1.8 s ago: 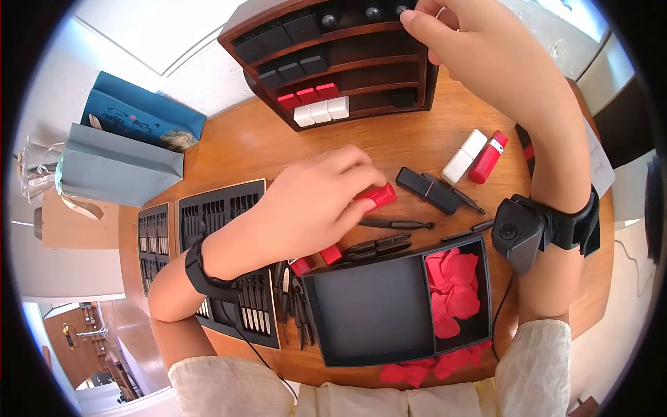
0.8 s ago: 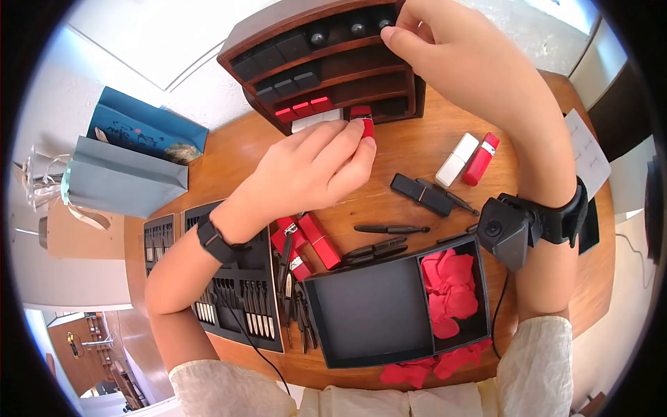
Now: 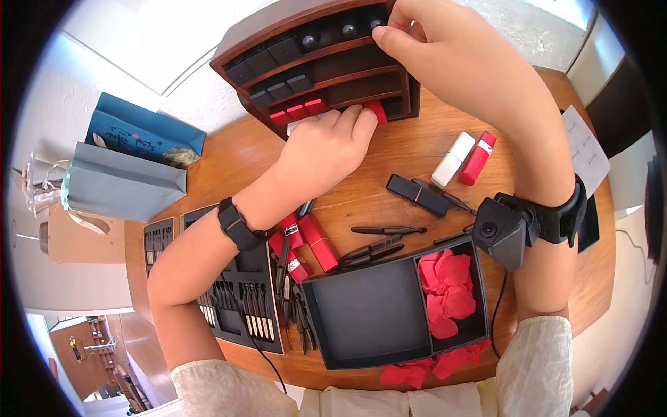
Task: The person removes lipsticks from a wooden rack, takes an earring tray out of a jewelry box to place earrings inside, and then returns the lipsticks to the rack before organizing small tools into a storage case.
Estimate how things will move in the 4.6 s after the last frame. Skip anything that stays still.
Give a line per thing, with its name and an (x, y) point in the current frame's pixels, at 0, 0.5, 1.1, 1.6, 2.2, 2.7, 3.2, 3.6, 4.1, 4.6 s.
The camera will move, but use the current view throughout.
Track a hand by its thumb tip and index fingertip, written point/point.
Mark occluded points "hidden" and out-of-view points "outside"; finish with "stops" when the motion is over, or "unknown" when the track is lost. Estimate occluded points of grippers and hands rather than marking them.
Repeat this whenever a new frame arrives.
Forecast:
black square lipstick: (417, 195) (417, 195) (417, 201) (359, 185) (332, 190) (348, 169) (360, 148) (348, 130) (342, 121) (350, 119)
left hand: (359, 129)/(361, 115) (354, 130)/(367, 112) (386, 209)/(394, 186) (326, 177)/(352, 168) (295, 170)/(328, 167) (319, 172)/(331, 155) (355, 222)/(363, 210) (354, 228)/(360, 224) (331, 179)/(331, 144) (329, 175)/(331, 147)
right hand: (393, 24)/(420, 55) (387, 32)/(417, 63) (403, 27)/(430, 40) (352, 147)/(380, 154) (365, 176)/(341, 172) (397, 156)/(376, 150) (385, 180)/(385, 156) (377, 149)/(370, 143) (364, 127)/(360, 122) (369, 134)/(383, 127)

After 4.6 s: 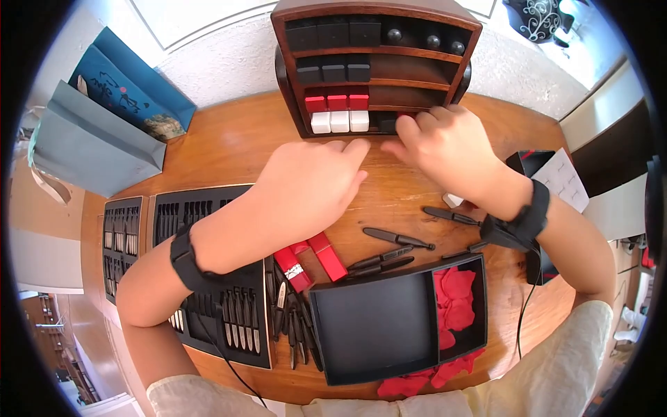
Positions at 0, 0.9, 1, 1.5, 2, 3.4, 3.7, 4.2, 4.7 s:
white square lipstick: (453, 199) (453, 199) (453, 199) (453, 199) (464, 188) (455, 184) (448, 212) (426, 131) (431, 99)
left hand: (355, 176)/(361, 147) (357, 147)/(378, 125) (354, 139)/(375, 121) (366, 136)/(381, 127) (370, 139)/(380, 128) (407, 206)/(424, 160) (421, 229)/(445, 192) (400, 173)/(418, 153) (416, 128)/(420, 118)
right hand: (399, 143)/(418, 139) (488, 166)/(487, 158) (494, 169)/(490, 157) (501, 185)/(489, 165) (497, 202)/(474, 166) (455, 200)/(457, 173) (442, 218)/(454, 192) (479, 179)/(477, 151) (469, 151)/(474, 136)

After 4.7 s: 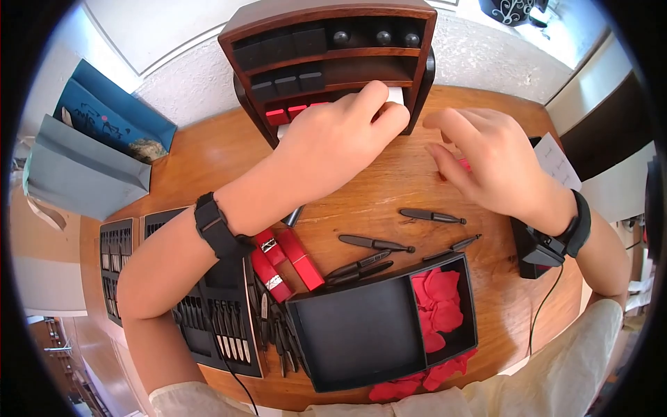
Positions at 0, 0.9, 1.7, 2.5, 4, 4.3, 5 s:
black bullet-shaped lipstick: (293, 216) hidden (334, 204) (385, 204) (366, 232) (381, 232) (381, 232)
red lipstick with silver band: (270, 247) (270, 247) (270, 247) (256, 241) (338, 203) (345, 206) (369, 97)
left hand: (380, 130)/(382, 120) (325, 153)/(329, 143) (310, 219)/(306, 201) (253, 235)/(266, 211) (309, 194)/(323, 186) (340, 226)/(338, 197) (367, 139)/(358, 113)
right hand: (438, 149)/(440, 132) (405, 122)/(440, 129) (425, 222)/(437, 205) (415, 218)/(424, 201) (373, 235)/(373, 210) (379, 210)/(379, 185) (414, 137)/(422, 137)

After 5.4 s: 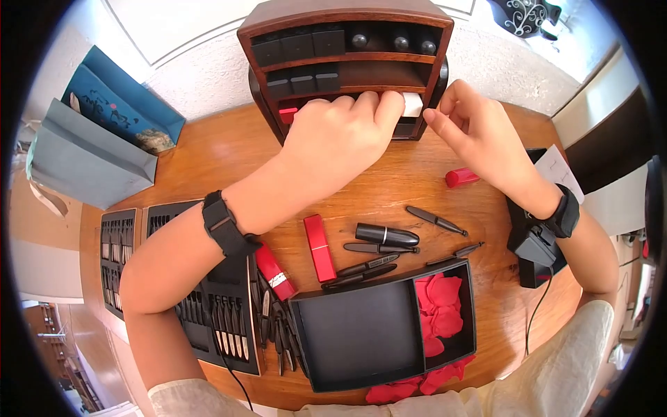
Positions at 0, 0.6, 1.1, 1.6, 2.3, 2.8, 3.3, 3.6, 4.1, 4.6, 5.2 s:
red square lipstick with thin gold line: (319, 248) (319, 248) (318, 250) (333, 229) (333, 204) (367, 203) (369, 230) (379, 243) (383, 219) (349, 193) (358, 161)
red lipstick with silver band: (463, 177) (463, 177) (463, 177) (463, 177) (463, 177) (463, 177) (463, 177) (463, 177) (463, 177) (464, 174) (418, 187)
left hand: (366, 120)/(372, 110) (285, 175)/(289, 167) (301, 246)/(315, 223) (305, 228)/(320, 211) (302, 177)/(312, 190) (326, 195)/(336, 191) (354, 258)/(365, 215) (358, 282)/(384, 268) (357, 263)/(383, 241) (328, 225)/(342, 197) (333, 203)/(356, 179)
right hand: (427, 115)/(450, 122) (438, 215)/(452, 203) (431, 233)/(444, 219) (445, 221)/(457, 211) (437, 217)/(453, 205) (397, 225)/(412, 203) (388, 236)/(395, 210) (390, 239)/(391, 210) (394, 233)/(387, 189) (472, 177)/(464, 159) (425, 204)/(420, 179)

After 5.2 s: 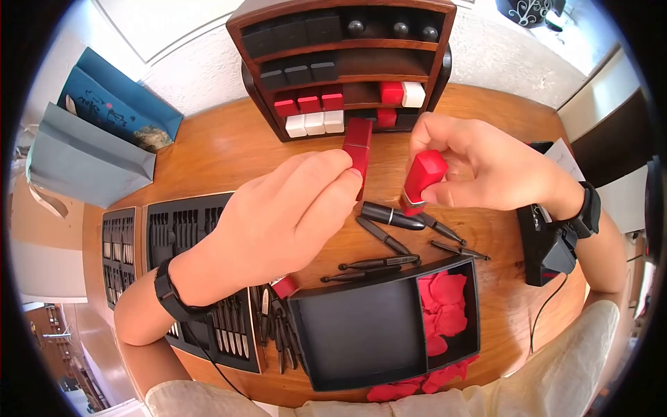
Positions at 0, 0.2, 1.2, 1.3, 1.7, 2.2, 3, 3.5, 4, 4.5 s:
black bullet-shaped lipstick: (393, 217) (393, 217) (393, 217) (393, 217) (393, 217) (380, 211) stops
red square lipstick with thin gold line: (355, 154) (352, 158) (315, 195) (307, 192) (318, 181) (327, 178) hidden hidden hidden (365, 98)
red lipstick with silver band: (421, 182) (417, 192) (417, 192) (408, 193) hidden hidden hidden hidden hidden hidden
left hand: (331, 199)/(354, 174) (325, 203)/(346, 179) (293, 186)/(301, 165) (290, 189)/(297, 164) (295, 225)/(314, 200) (301, 233)/(332, 203) (349, 128)/(372, 102) (353, 121)/(369, 98) (353, 124)/(365, 103) (298, 124)/(320, 96)
right hand: (429, 199)/(423, 173) (421, 207)/(421, 176) (420, 195)/(420, 177) (411, 198)/(413, 180) (394, 238)/(393, 208) (388, 223)/(393, 202) (391, 225)/(399, 204) (391, 226)/(399, 205) (388, 224)/(396, 203) (393, 225)/(395, 203)

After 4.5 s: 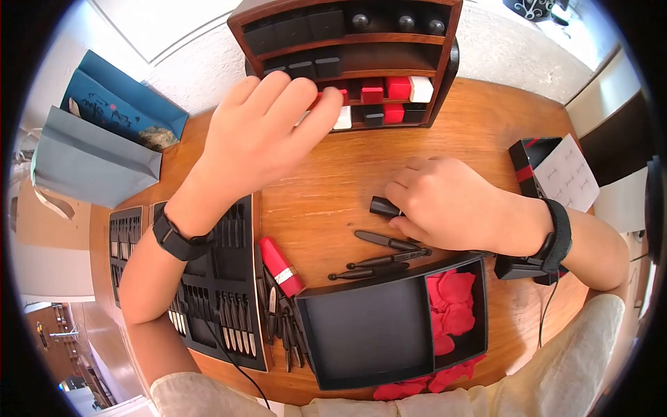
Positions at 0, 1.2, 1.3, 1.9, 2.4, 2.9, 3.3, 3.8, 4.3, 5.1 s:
black bullet-shaped lipstick: (392, 208) (395, 210) (394, 215) (404, 217) (404, 217) (404, 217) (404, 217) (404, 217) (404, 217) (401, 228)
red lipstick with silver band: (280, 267) (284, 277) (292, 271) (351, 210) (362, 167) (356, 156) (412, 70) (415, 52) (422, 53) (420, 57)
left hand: (303, 121)/(325, 92) (264, 288)/(282, 262) (274, 278)/(285, 254) (331, 226)/(352, 196) (329, 193)/(346, 152) (330, 192)/(332, 138) (385, 109)/(420, 76) (404, 83)/(411, 55) (393, 84)/(405, 66) (371, 229)/(375, 213)
right hand: (401, 223)/(403, 200) (407, 225)/(418, 205) (409, 226)/(417, 208) (409, 219)/(378, 190) (393, 194)/(399, 166) (412, 158)/(413, 144) (444, 112)/(436, 122) (450, 77)/(441, 84) (428, 71)/(436, 100) (434, 200)/(450, 180)

